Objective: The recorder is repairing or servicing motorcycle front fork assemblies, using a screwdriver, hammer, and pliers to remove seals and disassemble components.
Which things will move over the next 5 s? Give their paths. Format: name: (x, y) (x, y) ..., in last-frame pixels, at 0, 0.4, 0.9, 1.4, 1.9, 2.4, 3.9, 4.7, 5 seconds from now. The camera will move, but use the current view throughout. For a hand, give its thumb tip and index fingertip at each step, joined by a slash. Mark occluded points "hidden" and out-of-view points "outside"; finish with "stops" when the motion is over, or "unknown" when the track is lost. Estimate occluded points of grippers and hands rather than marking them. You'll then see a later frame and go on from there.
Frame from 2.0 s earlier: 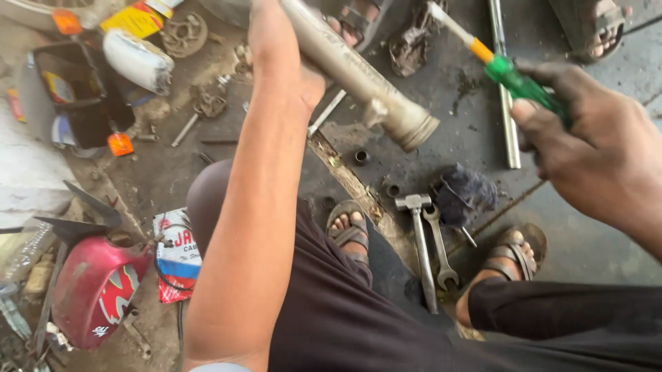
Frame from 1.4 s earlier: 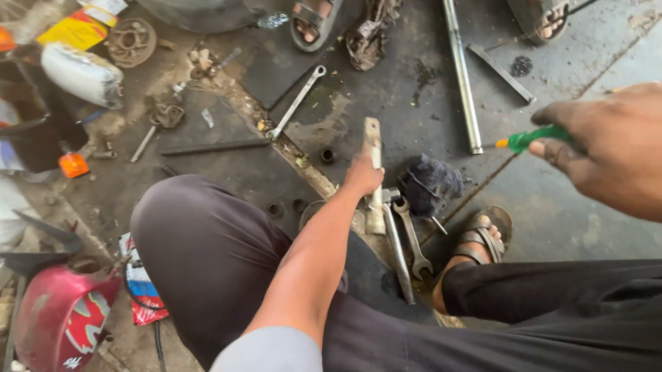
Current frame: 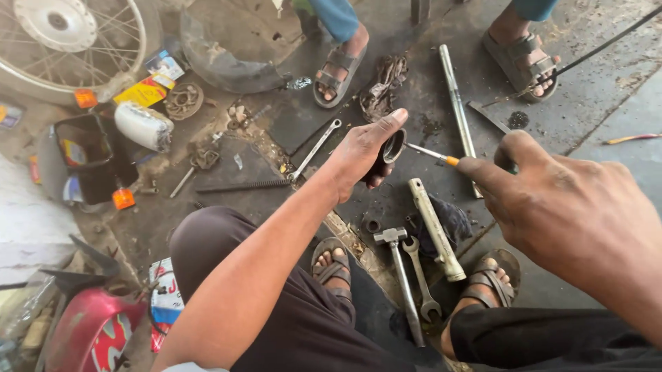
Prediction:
green-handled screwdriver: (457, 163) (452, 154) (453, 157) (450, 156) (451, 163) (462, 158) (439, 176) (441, 177) (538, 137)
black rubber fork dust boot: (390, 148) (391, 143) (382, 144) (383, 141) (382, 154) (395, 153) (387, 152) (377, 139) (392, 131)
left hand: (398, 110)/(396, 153) (400, 106)/(396, 145) (388, 109)/(385, 153) (383, 108)/(388, 154) (397, 119)/(394, 169) (404, 116)/(398, 166) (398, 122)/(389, 156) (390, 133)/(395, 136) (397, 159)/(407, 108)
right hand: (499, 201)/(472, 163) (499, 200)/(457, 149) (490, 192)/(445, 148) (484, 188)/(437, 151) (489, 194)/(440, 165) (494, 192)/(450, 161) (444, 192)/(438, 169) (451, 189)/(442, 176) (538, 159)/(541, 135)

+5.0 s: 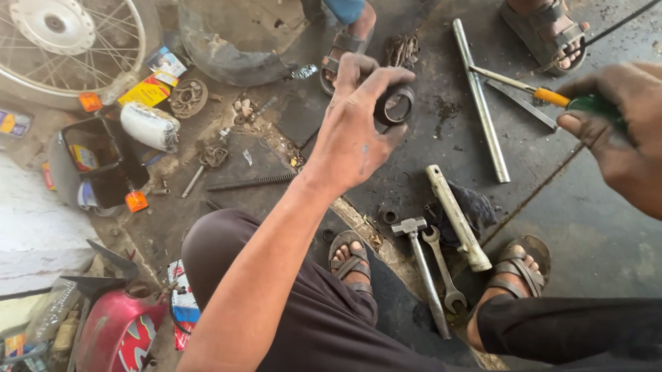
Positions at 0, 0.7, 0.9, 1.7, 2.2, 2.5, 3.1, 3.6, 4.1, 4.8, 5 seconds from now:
green-handled screwdriver: (559, 99) (462, 124) (450, 132) (449, 171) (454, 175) (478, 134) (442, 138) (428, 155) (463, 161) (484, 139) (499, 135)
black rubber fork dust boot: (394, 105) (401, 124) (399, 125) (389, 139) (393, 134) (390, 115) (383, 137) (397, 151) (386, 148) (398, 110) (413, 111)
left hand: (402, 136)/(409, 79) (392, 139)/(412, 93) (397, 143)/(407, 98) (403, 149)/(407, 108) (401, 135)/(406, 104) (426, 140)/(404, 96) (389, 83)/(393, 141) (405, 112)/(395, 116) (398, 109)/(382, 144) (383, 98)/(415, 82) (392, 93)/(426, 71)
right hand: (558, 124)/(562, 96) (491, 163)/(465, 117) (486, 171)/(464, 127) (464, 179)/(442, 163) (462, 187)/(442, 157) (496, 151)/(481, 134) (493, 164)/(457, 126) (488, 186)/(440, 140) (476, 186)/(439, 138) (480, 151)/(487, 153) (464, 159)/(511, 152)

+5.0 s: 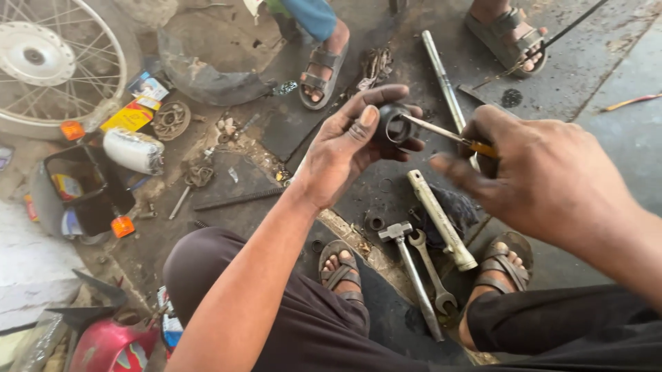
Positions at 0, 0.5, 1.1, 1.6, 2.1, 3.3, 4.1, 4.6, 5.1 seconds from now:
green-handled screwdriver: (476, 146) (476, 134) (446, 137) (450, 154) (464, 170) (477, 161) (479, 165) (464, 173) (475, 162)
black rubber fork dust boot: (393, 126) (405, 139) (394, 154) (391, 167) (414, 161) (414, 155) stops
left hand: (373, 110)/(404, 89) (380, 118)/(419, 106) (386, 107)/(401, 158) (398, 132)/(403, 162) (410, 156)/(424, 143) (409, 168)/(432, 130) (413, 167)/(430, 129) (420, 169)/(434, 134) (418, 171)/(432, 132)
right hand: (444, 169)/(488, 161) (453, 154)/(473, 131) (463, 163)/(474, 137) (464, 175)/(472, 157) (475, 180)/(489, 200) (487, 179)/(501, 190) (489, 185)/(502, 193) (480, 185)/(489, 195) (491, 184)/(497, 190)

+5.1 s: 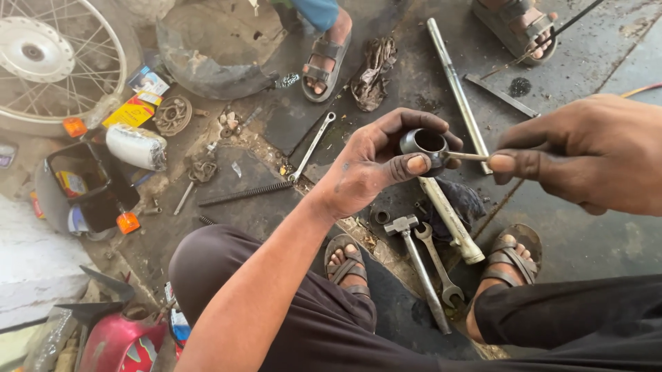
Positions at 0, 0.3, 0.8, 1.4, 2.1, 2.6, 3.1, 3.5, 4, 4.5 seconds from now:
green-handled screwdriver: (484, 158) (485, 157) (485, 164) (469, 159) (528, 204) (589, 251) (538, 278) (537, 275) (540, 272) (542, 271)
black rubber fork dust boot: (424, 150) (425, 150) (424, 152) (414, 149) (389, 174) (414, 273) (413, 278) (419, 278) (418, 274) (420, 272)
left hand: (427, 164)/(441, 126) (426, 165)/(442, 127) (424, 163)/(439, 131) (415, 155)/(432, 127) (378, 142)/(390, 157) (406, 243)/(425, 260) (413, 250)/(422, 239) (413, 248)/(417, 247) stops
right hand: (500, 180)/(505, 187) (499, 175)/(512, 185) (506, 182)/(511, 187) (486, 174)/(497, 174) (645, 93)/(629, 122) (520, 276)/(503, 259) (470, 286)/(470, 271) (455, 285)/(458, 270) (456, 282)/(460, 268) (452, 286)/(456, 272)

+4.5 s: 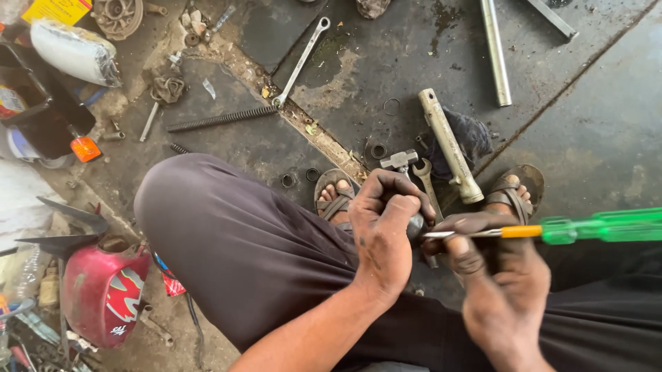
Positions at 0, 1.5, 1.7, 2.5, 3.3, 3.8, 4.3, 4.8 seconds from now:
green-handled screwdriver: (552, 230) (563, 227) (567, 226) (442, 116) (436, 97) stops
silver fork outer tube: (450, 146) (450, 146) (450, 146) (450, 146) hidden hidden (367, 171) (380, 158)
black rubber fork dust boot: (415, 226) (418, 231) (418, 227) (368, 169) (277, 322) (317, 247) (291, 240) (265, 234)
left hand: (409, 197)/(414, 197) (399, 200)/(420, 195) (401, 197)/(420, 193) (396, 164)/(375, 130) (283, 319)/(276, 312) (321, 246)/(318, 236) (321, 195)/(324, 189) (302, 201)/(313, 197)
right hand: (450, 245)/(458, 229) (462, 240)/(473, 224) (468, 230)/(478, 217) (468, 191)/(485, 148) unknown

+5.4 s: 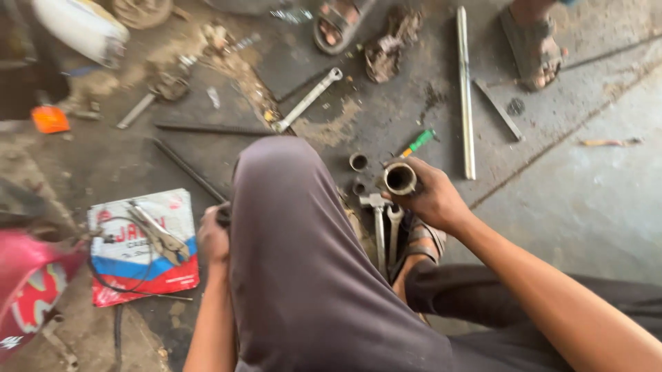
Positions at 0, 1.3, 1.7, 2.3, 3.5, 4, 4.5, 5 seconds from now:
silver fork outer tube: (399, 182) (488, 208) (477, 209) (476, 208) (495, 172) (443, 80) (427, 133) (425, 136)
black rubber fork dust boot: (223, 216) (409, 187) (429, 195) (466, 219) (502, 147) (450, 62) (432, 120) (432, 124)
dark blue rag: (481, 156) (481, 156) (481, 156) (481, 156) (481, 156) (481, 156) (481, 112) (483, 100)
left hand: (204, 216)/(223, 215) (428, 215)/(418, 157) (457, 227)/(438, 166) (482, 250)/(471, 188) (518, 186)/(524, 92) (464, 83)/(438, 28) (441, 141)/(422, 78) (437, 147)/(428, 76)
right hand: (385, 195)/(391, 168) (485, 245)/(474, 180) (476, 240)/(465, 180) (474, 241)/(465, 178) (485, 184)/(486, 144) (479, 146)/(482, 129) (490, 103)/(495, 107) (492, 91)/(516, 93)

